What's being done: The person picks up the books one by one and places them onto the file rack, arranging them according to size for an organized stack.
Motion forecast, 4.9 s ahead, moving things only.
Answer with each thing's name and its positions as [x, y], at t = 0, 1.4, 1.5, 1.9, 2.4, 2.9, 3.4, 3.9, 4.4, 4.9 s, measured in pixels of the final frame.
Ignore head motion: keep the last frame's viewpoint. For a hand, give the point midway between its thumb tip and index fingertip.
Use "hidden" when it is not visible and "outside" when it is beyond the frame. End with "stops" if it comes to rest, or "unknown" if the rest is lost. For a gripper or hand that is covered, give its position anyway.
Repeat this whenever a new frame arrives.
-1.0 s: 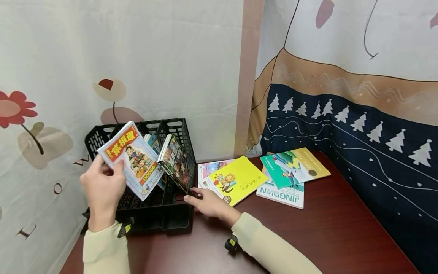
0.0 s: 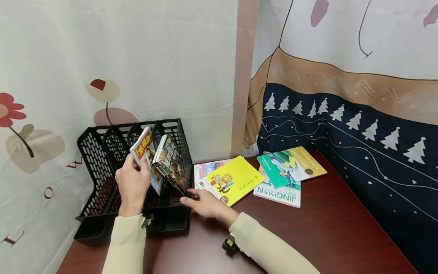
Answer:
light blue cartoon book with red title banner: [148, 158] [140, 166] stops
yellow book with lion illustration: [231, 180] [231, 180] [231, 180] [231, 180] [231, 184] [231, 184] [232, 187] [233, 171] [232, 169] [228, 169]
left hand: [135, 158] [159, 156] [171, 156] [211, 161] [210, 185] [209, 194] [207, 195] [200, 183] [197, 172] [193, 168]
right hand: [178, 195] [199, 191] [206, 188] [239, 165] [249, 167] [248, 170] [250, 171] [253, 158] [253, 158] [248, 161]

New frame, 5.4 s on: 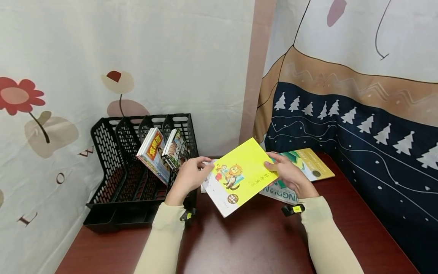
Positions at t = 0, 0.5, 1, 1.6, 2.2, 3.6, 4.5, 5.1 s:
yellow book with lion illustration: [240, 175] [238, 176] [236, 161] [239, 163] [231, 170] [222, 172] [202, 170] [175, 173]
left hand: [207, 163] [212, 168] [208, 161] [213, 163] [208, 157] [197, 152] [179, 148] [149, 150]
right hand: [257, 158] [255, 155] [244, 160] [243, 160] [237, 165] [231, 172] [221, 186] [201, 187]

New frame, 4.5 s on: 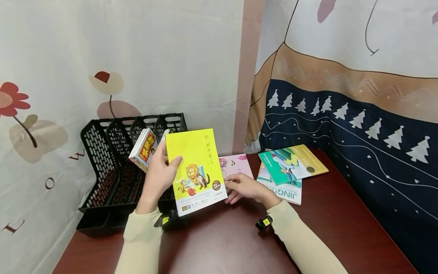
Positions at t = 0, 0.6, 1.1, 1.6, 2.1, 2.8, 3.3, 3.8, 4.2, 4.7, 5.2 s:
yellow book with lion illustration: [196, 170] [168, 175] [139, 173] [120, 175] [103, 176] [77, 168] [92, 161] [111, 156] [117, 156] [117, 154] [126, 153]
left hand: [172, 149] [141, 152] [110, 152] [86, 156] [66, 162] [36, 160] [57, 157] [86, 156] [93, 155] [93, 155] [111, 156]
right hand: [216, 186] [196, 187] [183, 193] [178, 191] stops

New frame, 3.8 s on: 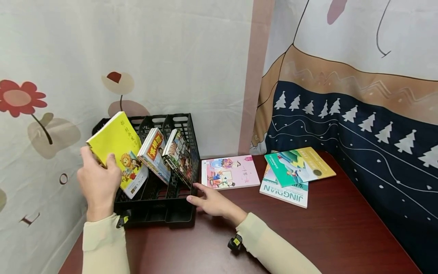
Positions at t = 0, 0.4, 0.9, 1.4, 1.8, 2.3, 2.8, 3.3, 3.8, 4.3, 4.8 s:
yellow book with lion illustration: [120, 154] [126, 154] [126, 152] [135, 151] [135, 153] [135, 154] [137, 154] [139, 155] [130, 152] stops
left hand: [97, 153] [103, 152] [104, 152] [120, 153] [124, 155] [127, 156] [130, 156] [140, 148] [173, 151] [235, 178] [261, 172]
right hand: [184, 191] [184, 191] [184, 191] [184, 191] [184, 191] [184, 191] [184, 191] [185, 191] [202, 180] [250, 165] [294, 156]

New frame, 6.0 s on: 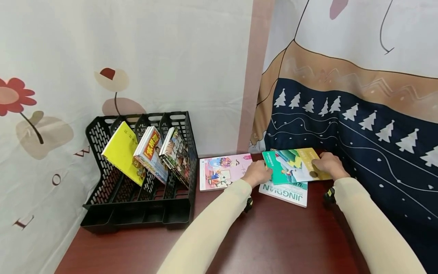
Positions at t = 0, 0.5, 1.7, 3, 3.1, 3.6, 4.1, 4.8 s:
green and gold book with goose illustration: [296, 166] [291, 168] [248, 172] [250, 181] [249, 177] [242, 169] [233, 174] [205, 165]
left hand: [262, 168] [255, 166] [212, 164] [217, 158] [216, 156] [222, 156] [215, 156] [186, 150]
right hand: [314, 161] [307, 164] [263, 158] [258, 171] [258, 169] [252, 164] [245, 170] [232, 182]

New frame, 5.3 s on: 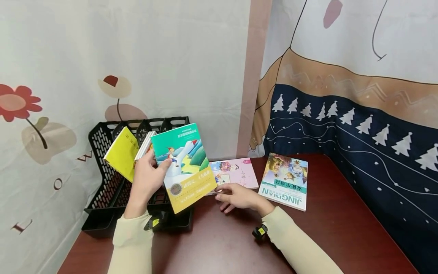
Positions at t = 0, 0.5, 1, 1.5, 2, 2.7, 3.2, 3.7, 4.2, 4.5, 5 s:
green and gold book with goose illustration: [184, 167] [163, 165] [141, 171] [114, 176] [95, 179] [105, 166] [105, 160] [105, 149] [121, 153] [126, 155] [128, 156]
left hand: [163, 153] [139, 152] [115, 161] [88, 170] [68, 172] [80, 160] [81, 154] [83, 147] [109, 155] [120, 160] [122, 165]
right hand: [209, 195] [188, 193] [183, 189] [183, 188] unknown

